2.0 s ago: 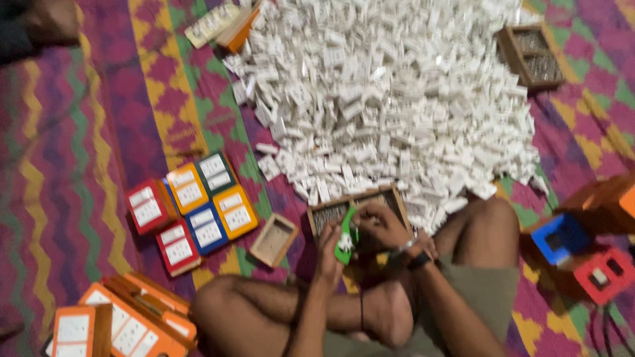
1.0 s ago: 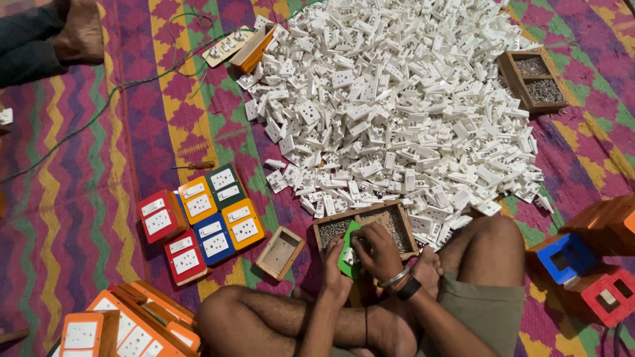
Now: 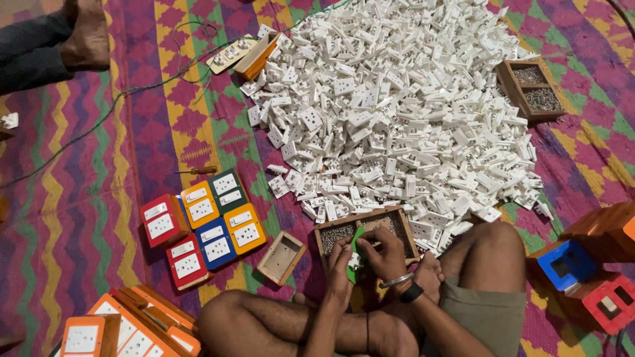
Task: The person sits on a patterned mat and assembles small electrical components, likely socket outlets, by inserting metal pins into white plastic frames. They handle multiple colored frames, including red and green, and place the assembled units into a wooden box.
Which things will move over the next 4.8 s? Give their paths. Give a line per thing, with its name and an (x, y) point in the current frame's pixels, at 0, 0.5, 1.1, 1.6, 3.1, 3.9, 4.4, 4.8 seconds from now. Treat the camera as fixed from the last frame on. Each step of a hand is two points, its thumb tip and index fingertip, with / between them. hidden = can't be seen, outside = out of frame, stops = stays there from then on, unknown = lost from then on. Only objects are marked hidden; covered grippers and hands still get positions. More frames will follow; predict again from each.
green faceplate with white socket and switch: (354, 256) (351, 253) (351, 252) (353, 249) (356, 252) (362, 255) (356, 259) (282, 259)
left hand: (348, 247)/(353, 240) (343, 245)/(350, 238) (345, 246)/(352, 238) (345, 244)/(351, 235) (350, 246)/(355, 239) (353, 249)/(358, 241) (364, 268)/(350, 243) (284, 280)/(267, 242)
right hand: (359, 239)/(363, 237) (358, 243)/(358, 236) (359, 241)/(361, 237) (359, 238)/(363, 235) (362, 237)/(365, 234) (368, 235)/(377, 232) (364, 238)/(368, 236) (356, 241)/(356, 240)

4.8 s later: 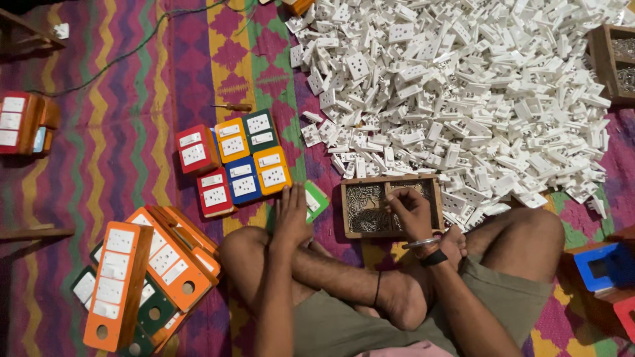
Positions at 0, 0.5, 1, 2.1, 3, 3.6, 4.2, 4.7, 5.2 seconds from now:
green faceplate with white socket and switch: (312, 201) (304, 189) (227, 128) (226, 133) stops
orange faceplate with two cutouts: hidden hidden hidden outside (363, 211) (308, 206) (317, 202) (308, 202) (313, 216)
small wooden socket box: hidden hidden hidden hidden (373, 220) (310, 215) hidden hidden hidden
left hand: (310, 221)/(300, 181) (308, 210)/(285, 171) (247, 139)/(204, 123) unknown
right hand: (390, 199)/(390, 198) (375, 207)/(377, 205) (369, 214)/(373, 212) outside (366, 232)/(374, 192) (353, 206)/(369, 150) (388, 212)/(395, 182) (389, 208)/(391, 186) (388, 211)/(391, 191)

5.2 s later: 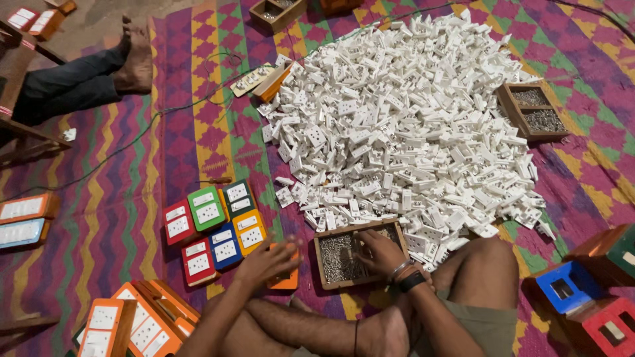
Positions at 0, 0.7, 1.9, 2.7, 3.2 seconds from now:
orange faceplate with two cutouts: (285, 270) (285, 251) (302, 252) (296, 240) (319, 249)
white plastic socket insert: hidden hidden hidden (321, 191) (314, 254)
left hand: (283, 273)/(301, 255) (284, 269)/(272, 237) (287, 247)/(302, 237) (275, 239)/(292, 225) (313, 252)/(316, 238)
right hand: (356, 257)/(356, 238) (353, 251)/(353, 235) (321, 238)/(320, 232) (319, 197)/(325, 185) (319, 258)/(329, 253)

